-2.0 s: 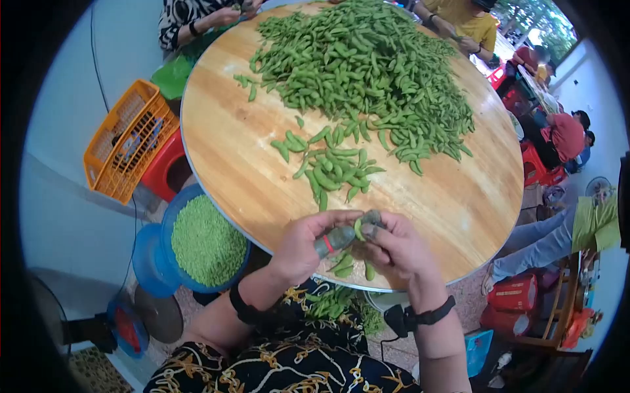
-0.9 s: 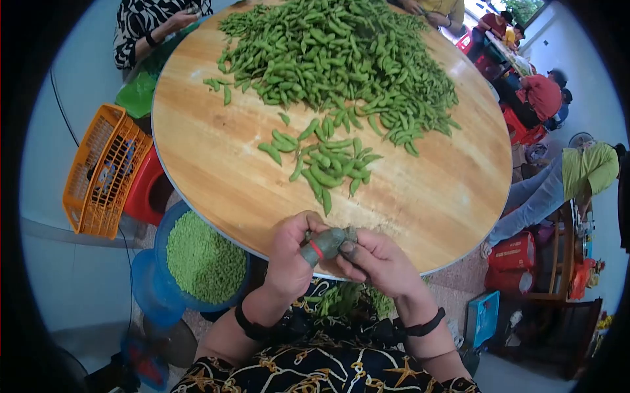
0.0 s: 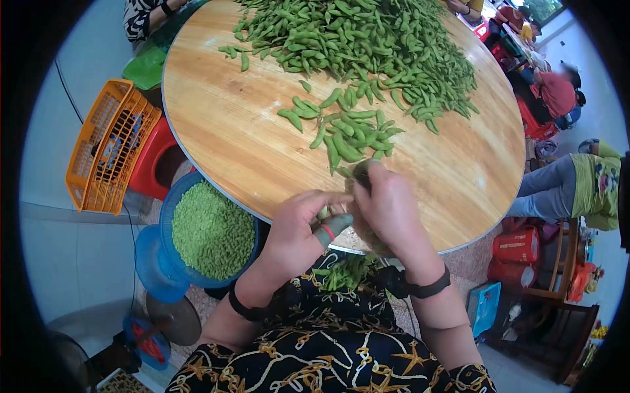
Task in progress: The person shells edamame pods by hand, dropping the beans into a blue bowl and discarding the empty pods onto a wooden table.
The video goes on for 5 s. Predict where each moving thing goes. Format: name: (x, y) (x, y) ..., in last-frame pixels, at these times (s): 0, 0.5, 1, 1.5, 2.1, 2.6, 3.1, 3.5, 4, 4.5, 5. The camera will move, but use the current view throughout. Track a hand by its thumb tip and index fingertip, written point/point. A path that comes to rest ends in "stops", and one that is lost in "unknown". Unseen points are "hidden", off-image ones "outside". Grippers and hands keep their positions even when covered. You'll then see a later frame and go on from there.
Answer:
small black-handled knife: hidden hidden hidden hidden hidden hidden (405, 256) (395, 167) (397, 214) (396, 217) (394, 220)
green edamame pod: (346, 174) (352, 208) (353, 214) (360, 218) (355, 200) hidden hidden hidden hidden hidden hidden
green edamame pod: (377, 155) (377, 155) (377, 155) (377, 155) (377, 155) (377, 155) (377, 155) (377, 161) (367, 217) (362, 225) (361, 214)
handful of shelled beans: hidden (317, 204) hidden hidden hidden hidden hidden (335, 208) (349, 219) (334, 212) (348, 215)
left hand: (340, 219)/(349, 196) (345, 204)/(343, 193) (353, 203)/(349, 196) (357, 210)/(359, 202) (358, 215)/(364, 194) (358, 213)/(365, 198) (374, 240)/(386, 226) (349, 219)/(358, 203) (376, 231)/(377, 210) (365, 218)/(353, 209) (377, 225)/(370, 210)
right hand: (355, 183)/(370, 181) (373, 204)/(363, 217) (365, 219)/(363, 238) (368, 222)/(362, 240) (373, 210)/(370, 221) (402, 156)/(405, 153) (394, 223)/(391, 224) (389, 172)/(388, 160) (379, 222)/(375, 225) (377, 226)/(374, 245) (377, 219)/(371, 230)

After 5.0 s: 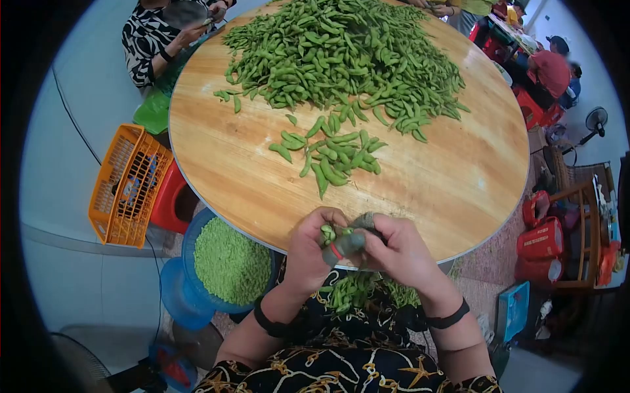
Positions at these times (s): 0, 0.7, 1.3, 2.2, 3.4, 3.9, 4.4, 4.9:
small black-handled knife: (375, 234) (400, 183) (380, 260) (391, 219) (394, 201) (377, 258) (380, 239) (389, 227)
green edamame pod: hidden (358, 186) (342, 219) (360, 227) hidden hidden hidden hidden
green edamame pod: hidden hidden (367, 204) (367, 204) (368, 202) (351, 229) (350, 229) (359, 240)
handful of shelled beans: (328, 234) (337, 233) (326, 234) (339, 240) (331, 230) (324, 231) (333, 236) (343, 245)
left hand: (357, 240)/(349, 227) (359, 234)/(364, 221) (349, 227)/(342, 225) (362, 235)/(353, 204) (358, 228)/(356, 214) (350, 222)/(348, 224) (367, 240)/(362, 233) (364, 240)/(367, 217)
right hand: (357, 235)/(354, 246) (389, 191)/(387, 193) (371, 240)/(365, 259) (378, 220)/(374, 212) (378, 206)/(387, 193) (371, 236)/(363, 255) (365, 239)/(360, 243) (372, 227)/(367, 224)

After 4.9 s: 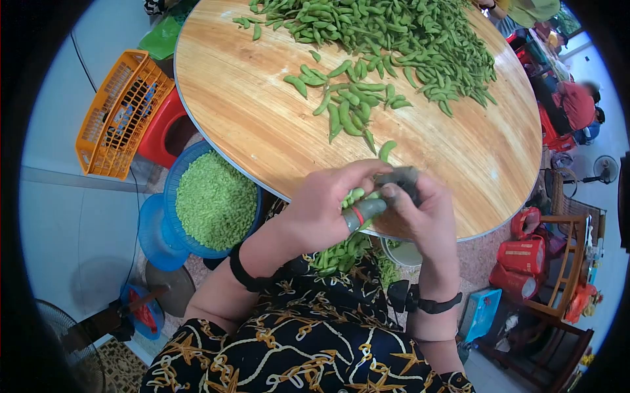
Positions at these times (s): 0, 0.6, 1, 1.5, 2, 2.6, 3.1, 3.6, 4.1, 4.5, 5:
small black-handled knife: (408, 189) (405, 168) (405, 186) (386, 218) (385, 221) (393, 201) (399, 186) (394, 192) (386, 227) (395, 168) (394, 181)
green edamame pod: (385, 150) (385, 154) (374, 177) (367, 175) (369, 191) (374, 171) (372, 182) (367, 192) (382, 263) hidden hidden
green edamame pod: (369, 140) (369, 140) (369, 140) (369, 140) (369, 140) (369, 140) (369, 140) (369, 140) (369, 140) (363, 159) (368, 178)
handful of shelled beans: (352, 197) (323, 165) (328, 170) (333, 177) (337, 178) (342, 180) (345, 186) hidden hidden hidden (330, 172)
left hand: (377, 197)/(386, 172) (344, 169)/(345, 158) (370, 193)/(377, 167) (360, 177)/(361, 169) (367, 193)/(372, 185) (368, 188)/(369, 158) (373, 197)/(368, 158) (364, 192)/(361, 181) (332, 161)/(340, 152) (356, 179)/(365, 159) (356, 173)/(357, 164)
right hand: (390, 184)/(384, 181) (384, 169)/(400, 170) (382, 186)/(382, 185) (388, 195)/(372, 209) (379, 200)/(372, 214) (382, 187)/(374, 192) (380, 183)/(377, 179) (372, 183)/(376, 184) (392, 238)/(383, 231) (379, 169)/(380, 164) (380, 178)/(370, 185)

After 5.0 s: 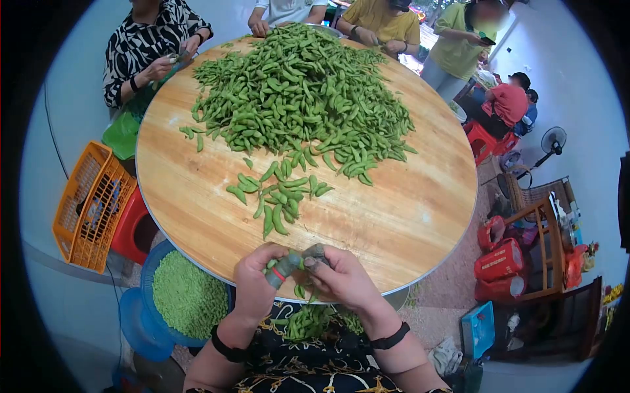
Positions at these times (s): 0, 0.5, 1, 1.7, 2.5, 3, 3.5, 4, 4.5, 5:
small black-handled knife: (320, 261) (316, 290) (322, 272) hidden hidden (315, 226) (322, 230) (330, 233) (337, 236) (327, 259)
green edamame pod: hidden hidden hidden hidden hidden hidden (280, 229) (282, 222) (284, 245) (297, 234)
handful of shelled beans: (272, 264) (270, 268) (280, 270) (280, 283) (281, 298) (247, 282) hidden hidden hidden hidden
left hand: (292, 261)/(291, 254) (290, 264)/(284, 260) (304, 268)/(292, 263) (254, 241)/(259, 230) (301, 300)/(307, 291) (245, 259)/(256, 261) (180, 270)/(175, 252) (285, 161)/(294, 155) (300, 257)/(303, 234) (298, 240)/(303, 231)
right hand: (308, 262)/(303, 268) (305, 273)/(304, 288) (308, 270)/(299, 272) (273, 253)/(280, 252) (275, 207)/(285, 200) (295, 228)/(298, 228) (286, 239)/(298, 230) (295, 237)/(303, 234) (316, 240)/(313, 238) (320, 241)/(311, 254)

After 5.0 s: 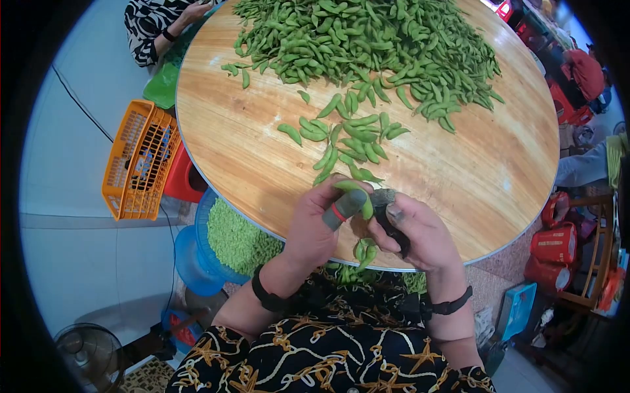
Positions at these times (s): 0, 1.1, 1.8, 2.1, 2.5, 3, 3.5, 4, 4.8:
small black-handled knife: (392, 230) (396, 241) (395, 231) (395, 226) (395, 221) (402, 206) (402, 235) (395, 241) (382, 253)
green edamame pod: (358, 194) (369, 201) (370, 189) (378, 194) (368, 186) (367, 211) (375, 204) hidden hidden
green edamame pod: (355, 172) (355, 172) hidden hidden hidden hidden hidden (353, 185) (358, 224)
left hand: (359, 203)/(366, 190) (371, 209)/(379, 202) (381, 203)/(381, 193) (389, 207)/(386, 188) (372, 204)/(373, 169) (369, 216)/(374, 174) (357, 218)/(351, 208) (332, 201)/(336, 187) (348, 210)/(356, 205)
right hand: (387, 205)/(373, 220) (392, 216)/(370, 226) (388, 215)/(386, 227) (398, 207)/(396, 211) (381, 222)/(388, 214) (380, 206)/(375, 204) (398, 191)/(395, 189) (364, 194)/(376, 190) (374, 226)/(366, 245)

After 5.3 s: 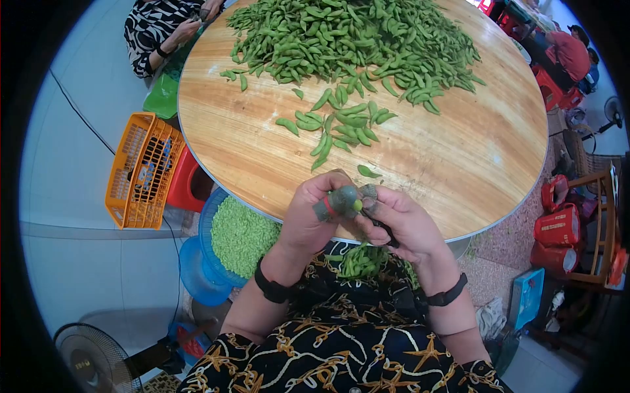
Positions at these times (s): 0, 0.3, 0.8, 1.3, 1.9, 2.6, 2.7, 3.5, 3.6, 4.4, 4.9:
small black-handled knife: (382, 229) (378, 195) (376, 143) (389, 216) (388, 232) (379, 153) (381, 162) (388, 224) (387, 225) (389, 197) (392, 184)
green edamame pod: (357, 204) (349, 187) (376, 214) hidden hidden hidden hidden hidden hidden hidden hidden
green edamame pod: (370, 135) (370, 135) (364, 142) (359, 197) (356, 219) (350, 197) hidden hidden hidden hidden hidden
green edamame pod: (362, 138) (362, 138) (362, 138) (362, 138) (362, 138) (362, 138) (338, 148) (340, 204) (340, 204) (340, 181) (346, 201)
left hand: (349, 194)/(349, 192) (357, 191)/(353, 184) (358, 214)/(374, 199) (346, 187)/(349, 182) (363, 215)/(355, 213) (346, 216)/(357, 192) (366, 237)/(379, 226) (345, 191)/(356, 182) (349, 194)/(355, 181) (366, 190)/(356, 168) (368, 202)/(368, 172)
right hand: (366, 201)/(360, 213) (362, 194)/(355, 200) (377, 144)/(385, 142) (372, 200)/(365, 209) (377, 209)/(368, 221) (364, 163)/(368, 162) (361, 158)/(371, 154) (378, 199)/(362, 210) (378, 201)/(362, 212) (375, 192)/(375, 201) (374, 180)/(369, 186)

